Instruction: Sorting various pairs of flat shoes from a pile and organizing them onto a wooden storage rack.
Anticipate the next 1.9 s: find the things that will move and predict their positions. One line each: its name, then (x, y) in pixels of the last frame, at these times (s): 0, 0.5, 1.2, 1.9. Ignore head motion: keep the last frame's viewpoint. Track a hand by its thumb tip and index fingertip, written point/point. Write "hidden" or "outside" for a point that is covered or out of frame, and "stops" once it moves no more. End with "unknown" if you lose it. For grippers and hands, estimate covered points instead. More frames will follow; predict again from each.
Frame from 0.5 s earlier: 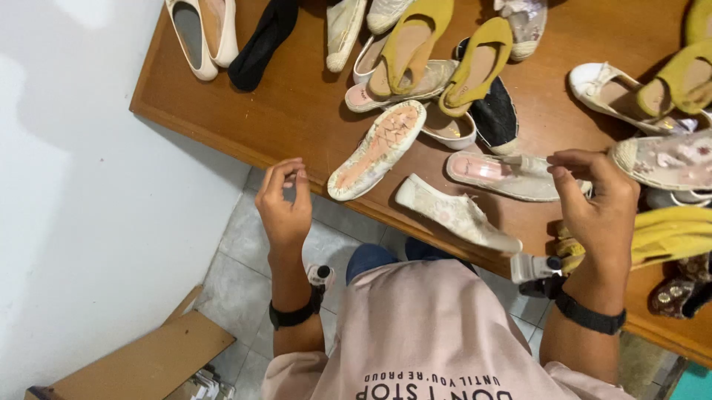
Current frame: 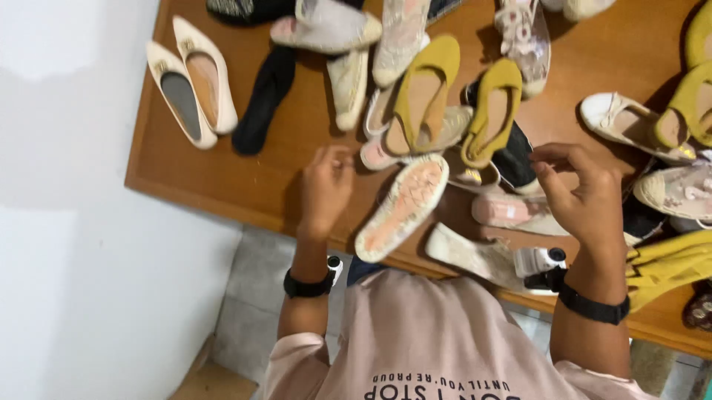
white ballet flat with bow: (386, 104) (390, 114) (388, 104) (432, 102)
left hand: (346, 155)/(345, 147) (366, 151)/(375, 134) (368, 134)/(369, 124) (383, 167)/(404, 163)
right hand: (539, 161)/(540, 152) (515, 148)/(518, 138) (492, 126)/(495, 116) (462, 140)/(471, 111)

